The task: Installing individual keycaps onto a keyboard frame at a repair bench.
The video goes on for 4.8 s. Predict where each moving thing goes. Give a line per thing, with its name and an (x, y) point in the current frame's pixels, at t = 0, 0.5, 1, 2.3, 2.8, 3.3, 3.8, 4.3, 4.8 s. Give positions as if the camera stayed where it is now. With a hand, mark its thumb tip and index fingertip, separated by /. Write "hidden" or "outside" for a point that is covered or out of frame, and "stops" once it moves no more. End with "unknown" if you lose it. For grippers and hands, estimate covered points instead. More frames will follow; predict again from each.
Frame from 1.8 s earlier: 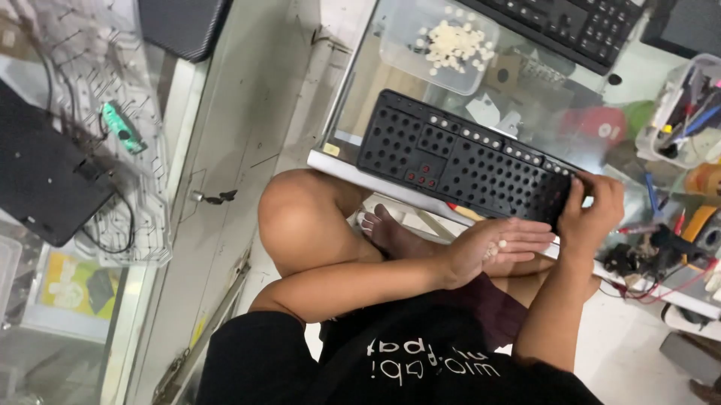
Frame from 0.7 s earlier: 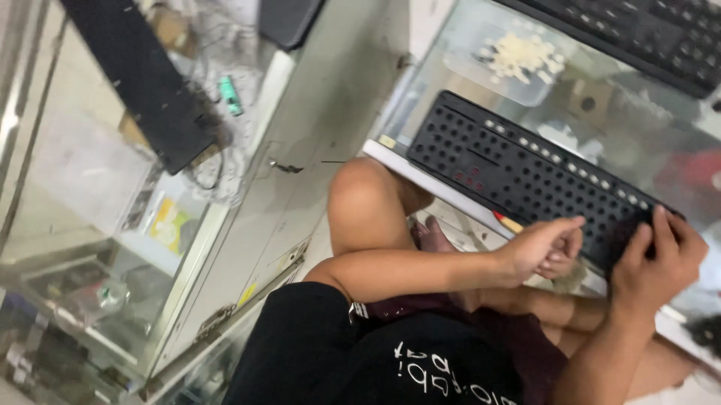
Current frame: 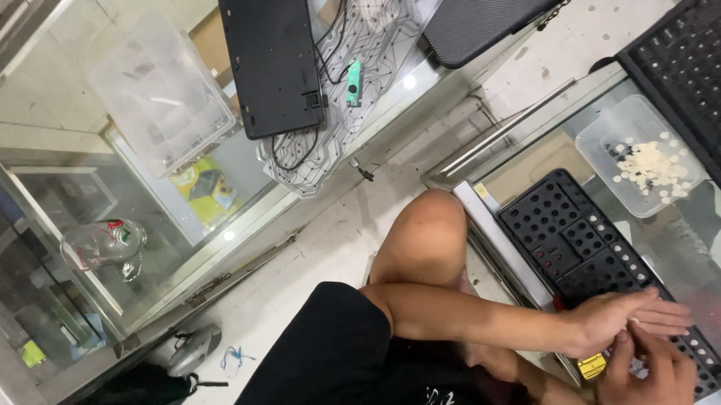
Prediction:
handful of white rubber key domes: (631, 323) (624, 313) (624, 327) (623, 364) (620, 365) (632, 350) (633, 352) (635, 354) (637, 348)
left hand: (655, 287)/(687, 314) (641, 276)/(681, 303) (652, 290)/(685, 322) (659, 337)/(681, 376) (659, 336)/(682, 375) (664, 316)/(695, 350) (666, 319)/(694, 353) (670, 319)/(691, 350) (666, 313)/(684, 343)
right hand: (628, 331)/(641, 325) (652, 325)/(653, 331) outside outside outside outside outside outside outside

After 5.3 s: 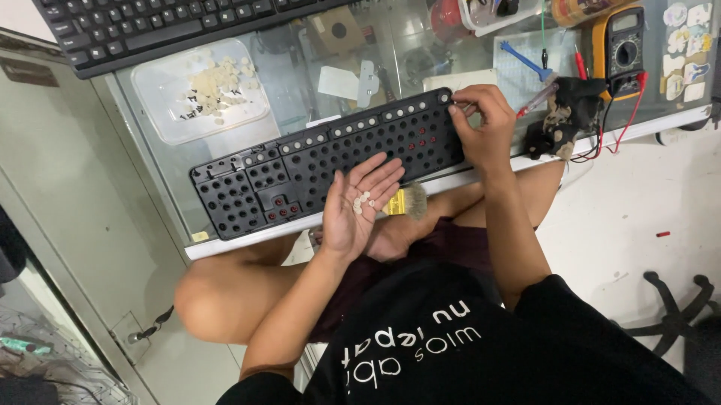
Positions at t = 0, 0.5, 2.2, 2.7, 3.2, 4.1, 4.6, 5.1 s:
handful of white rubber key domes: (363, 202) (365, 203) hidden hidden hidden hidden hidden (384, 217)
transparent keyboard circuit membrane: (34, 349) (34, 349) (34, 349) (34, 349) (34, 349) outside (27, 314) (27, 314)
left hand: (333, 171)/(381, 154) (342, 173)/(387, 160) (364, 179)/(380, 197) (371, 173)/(400, 195) (352, 157)/(392, 176) (195, 203)/(227, 201) (337, 174)/(358, 186) (347, 183)/(406, 166)
right hand: (452, 102)/(454, 98) (463, 104)/(457, 96) (432, 125)/(433, 96) unknown

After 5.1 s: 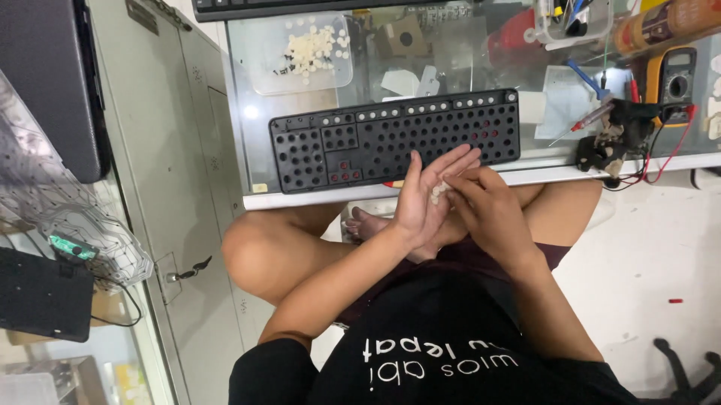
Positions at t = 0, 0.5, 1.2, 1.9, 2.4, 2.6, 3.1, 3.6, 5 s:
handful of white rubber key domes: (438, 191) (461, 182) (458, 194) (457, 193) (455, 187) (445, 175) (446, 182) stops
white rubber key dome: hidden (486, 174) (502, 138) (518, 104) stops
left hand: (411, 151)/(467, 146) (459, 139)/(496, 155) (458, 156)/(495, 173) (457, 156)/(495, 173) (451, 151)/(491, 164) (426, 140)/(470, 136) (431, 144)/(469, 140) (438, 147)/(475, 145) (432, 147)/(472, 139)
right hand: (449, 192)/(446, 181) (492, 176)/(497, 172) (537, 106)/(535, 102) (533, 108)/(522, 101) (532, 107)/(525, 96) (539, 117)/(534, 105) (464, 167)/(462, 160) (508, 102)/(508, 102) (460, 178)/(460, 171)

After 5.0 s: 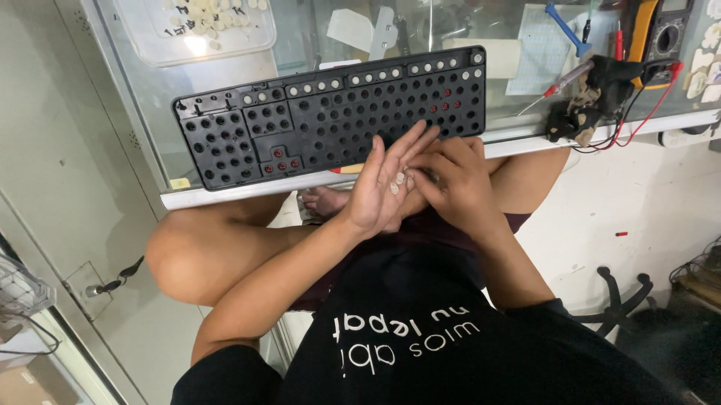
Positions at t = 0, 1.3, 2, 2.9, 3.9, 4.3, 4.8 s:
handful of white rubber key domes: (398, 182) (396, 186) (397, 186) (388, 181) (387, 182) (387, 180) (382, 179)
white rubber key dome: (407, 172) (450, 76) stops
white rubber key dome: hidden hidden hidden hidden (440, 93) (424, 79) (424, 81)
left hand: (374, 137)/(424, 121) (369, 135)/(421, 119) (373, 136)/(425, 126) (351, 131)/(411, 112) (359, 131)/(418, 119) (360, 130)/(416, 116) (338, 131)/(403, 108)
right hand: (411, 170)/(411, 161) (404, 166)/(403, 160) (448, 74)/(443, 69) (403, 181)/(402, 172) (442, 93)/(441, 86) (438, 89)/(426, 79) (404, 176)/(404, 164)

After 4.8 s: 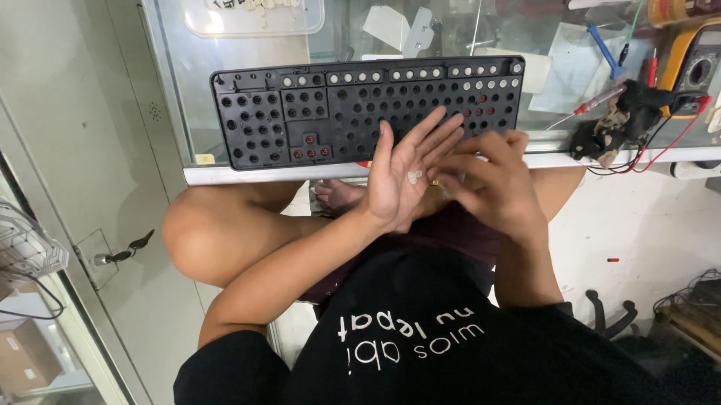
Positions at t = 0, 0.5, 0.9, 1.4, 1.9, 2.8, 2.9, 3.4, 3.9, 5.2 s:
white rubber key dome: hidden hidden hidden hidden hidden hidden hidden hidden (450, 97) (440, 86)
left hand: (379, 124)/(443, 109) (390, 127)/(453, 115) (389, 125)/(450, 113) (395, 128)/(451, 121) (397, 131)/(454, 124) (372, 125)/(443, 107) (375, 124)/(446, 110) (381, 127)/(451, 118) (381, 128)/(450, 124) (365, 129)/(435, 109)
right hand: (436, 177)/(438, 165) (417, 183)/(422, 172) (419, 180)/(421, 169) (459, 82)/(462, 82) (459, 84)/(463, 84) (442, 167)/(443, 152) (429, 183)/(426, 170) (414, 185)/(420, 178) (455, 100)/(456, 97) (409, 184)/(408, 175)

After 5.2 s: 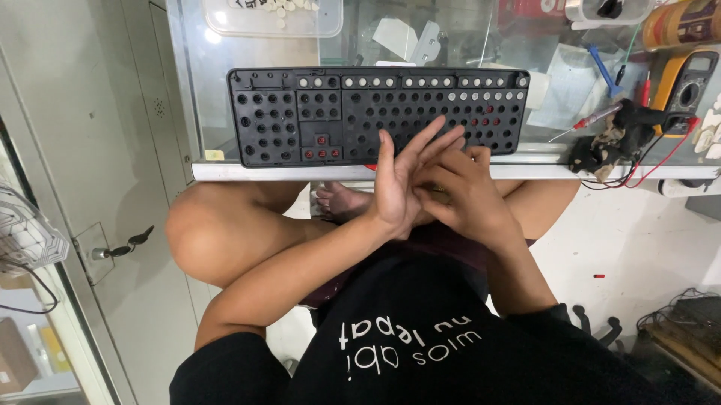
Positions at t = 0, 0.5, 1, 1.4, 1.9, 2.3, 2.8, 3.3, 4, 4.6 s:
white rubber key dome: hidden (457, 111) (439, 96) (438, 95) (438, 95) (436, 96) (436, 96) (436, 96) hidden hidden
white rubber key dome: hidden hidden hidden hidden hidden hidden hidden (415, 172) (424, 94) hidden
left hand: (378, 133)/(444, 117) (375, 132)/(445, 123) (378, 140)/(441, 130) (373, 134)/(438, 121) (375, 136)/(430, 121) (377, 135)/(431, 121) (354, 131)/(426, 106) (366, 136)/(428, 114) (385, 150)/(444, 142) (383, 157)/(443, 145)
right hand: (416, 189)/(415, 180) (457, 112)/(460, 111) (443, 95)/(445, 94) (449, 100)/(451, 97) (438, 98)/(443, 95) (447, 97)/(446, 94) (424, 189)/(424, 176) (417, 177)/(417, 170) (425, 92)/(429, 93) (357, 4)/outside

